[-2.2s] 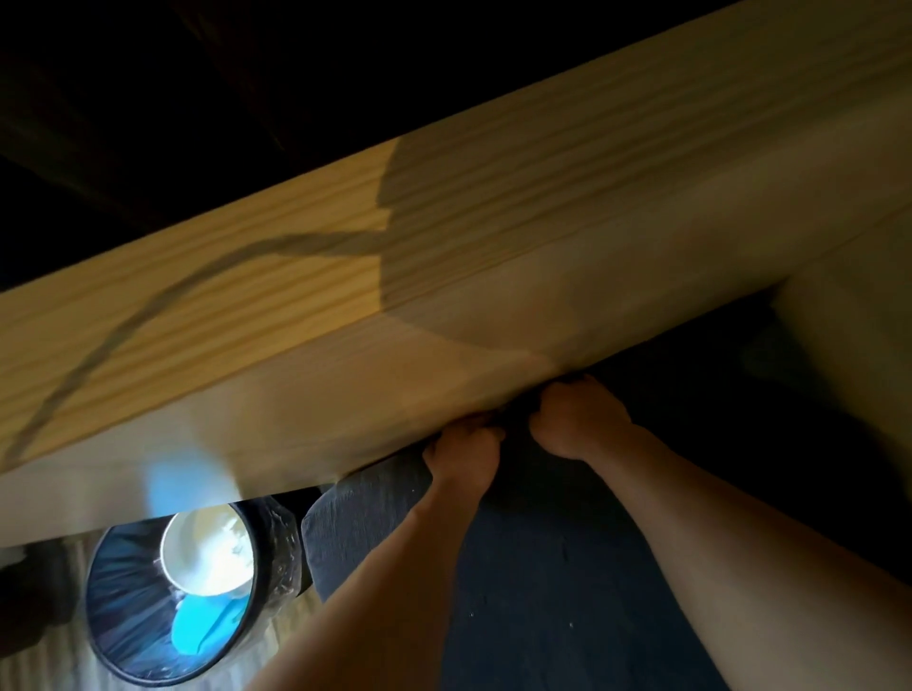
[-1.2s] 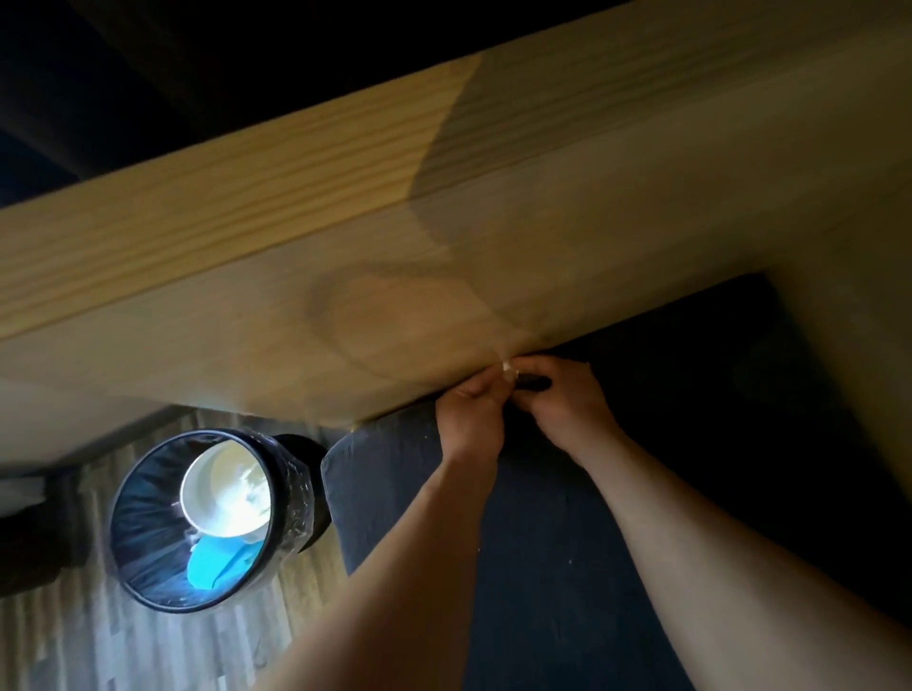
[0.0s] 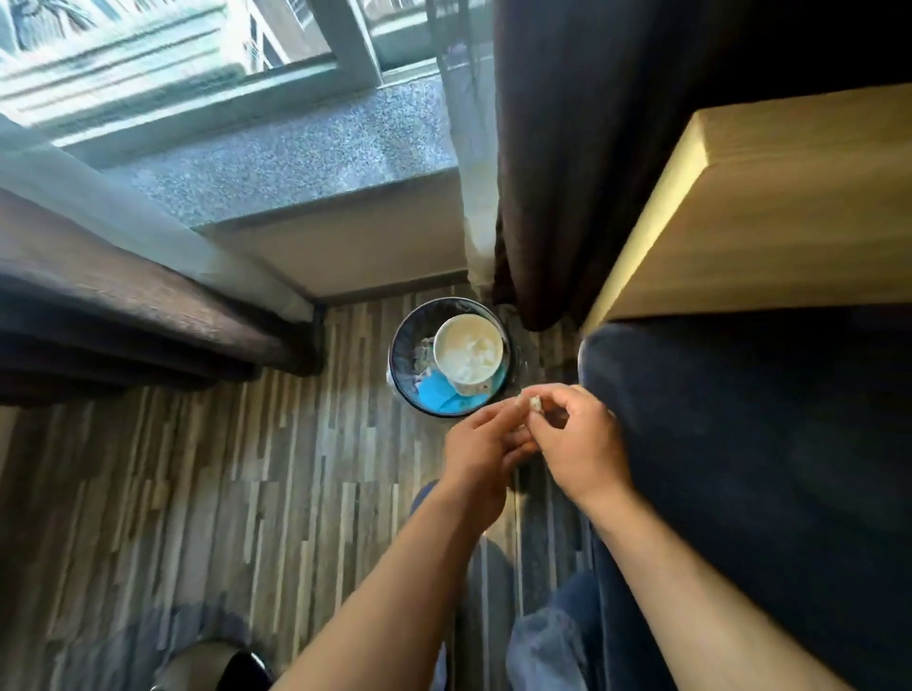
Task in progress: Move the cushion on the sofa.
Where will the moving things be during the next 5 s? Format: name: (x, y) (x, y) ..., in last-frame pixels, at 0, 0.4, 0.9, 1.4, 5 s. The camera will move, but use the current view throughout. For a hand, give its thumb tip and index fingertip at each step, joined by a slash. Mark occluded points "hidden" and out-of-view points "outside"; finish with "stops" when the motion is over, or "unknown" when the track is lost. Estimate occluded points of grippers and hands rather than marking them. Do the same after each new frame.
small white paper scrap: (536, 405) (461, 356) hidden hidden hidden
left hand: (528, 402)/(539, 405) (452, 359)/(456, 350) (417, 322)/(424, 309) (516, 417)/(528, 412) outside
right hand: (533, 404)/(522, 392) (461, 358)/(467, 353) (478, 348)/(487, 341) (658, 543)/(652, 527) outside

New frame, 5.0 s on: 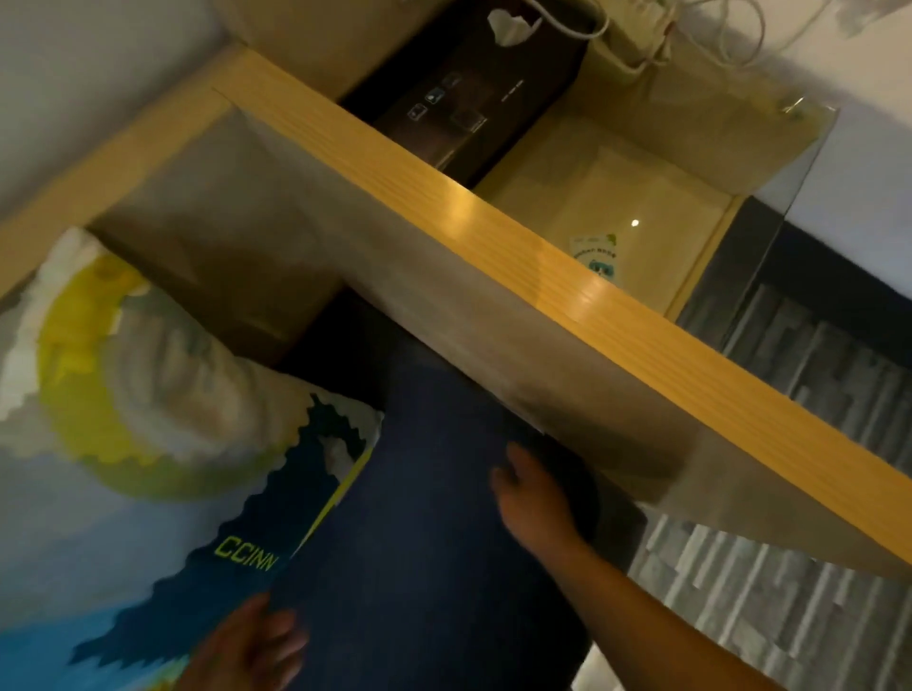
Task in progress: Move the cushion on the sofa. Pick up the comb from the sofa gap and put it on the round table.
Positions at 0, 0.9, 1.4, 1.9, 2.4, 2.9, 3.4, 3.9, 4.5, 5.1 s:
white plastic comb: hidden (518, 417) (510, 407) (533, 429) (492, 612) outside hidden hidden outside outside
left hand: (260, 588)/(281, 570) (485, 383)/(462, 381) (464, 370)/(456, 374) (488, 392)/(502, 414) (426, 552)/(430, 532) outside unknown
right hand: (491, 466)/(501, 440) (524, 454)/(530, 453) (539, 433)/(539, 440) (577, 464)/(552, 457) (534, 671)/(531, 650) outside unknown

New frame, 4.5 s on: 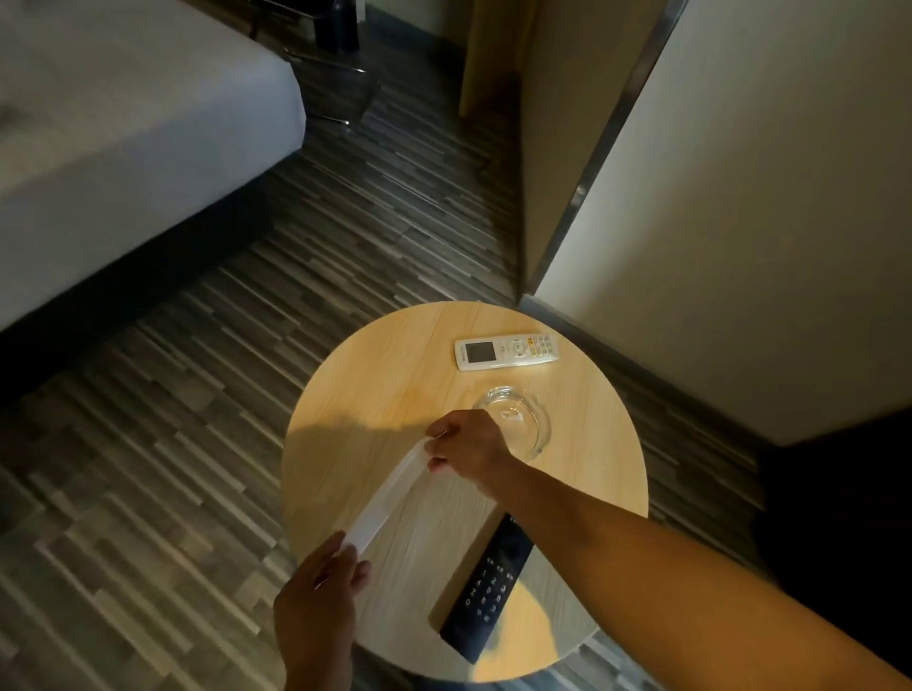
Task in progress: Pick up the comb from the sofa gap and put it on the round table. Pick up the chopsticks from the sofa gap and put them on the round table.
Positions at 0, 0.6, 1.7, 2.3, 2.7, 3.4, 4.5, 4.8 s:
left hand: (351, 552)/(348, 540) (357, 530)/(350, 526) outside unknown
right hand: (429, 448)/(428, 436) (435, 445)/(432, 435) (363, 460)/(365, 453) outside unknown

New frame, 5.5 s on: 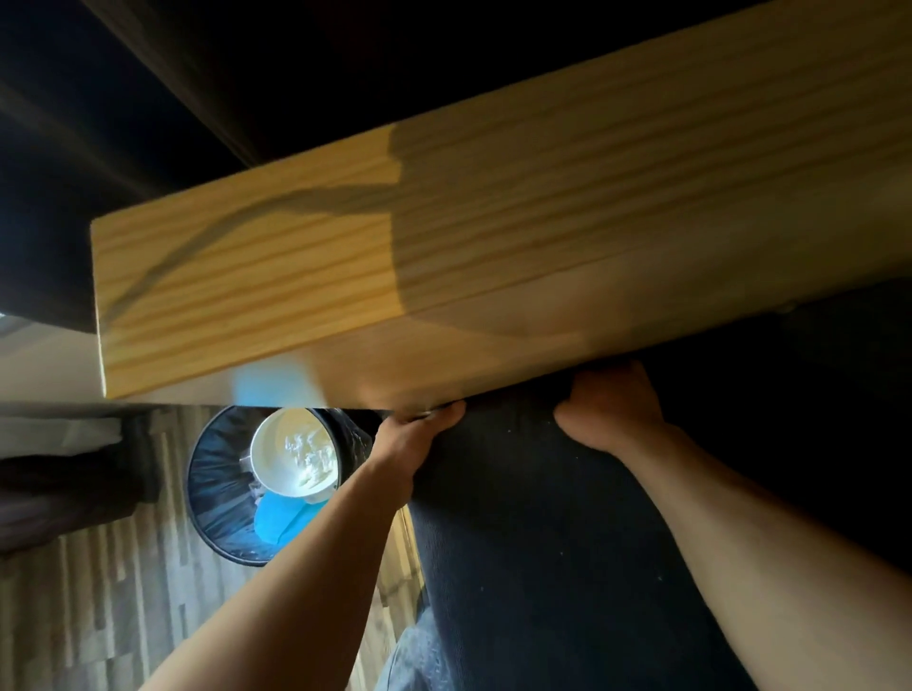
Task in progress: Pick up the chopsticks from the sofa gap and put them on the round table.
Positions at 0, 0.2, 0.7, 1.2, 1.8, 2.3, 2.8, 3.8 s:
chopsticks in red wrapper: hidden (414, 418) (398, 432) outside hidden hidden hidden outside
left hand: (469, 406)/(453, 411) (439, 416)/(432, 418) (350, 432)/(365, 432) outside unknown
right hand: (566, 400)/(569, 400) (542, 412)/(540, 395) (486, 469)/(509, 396) outside unknown

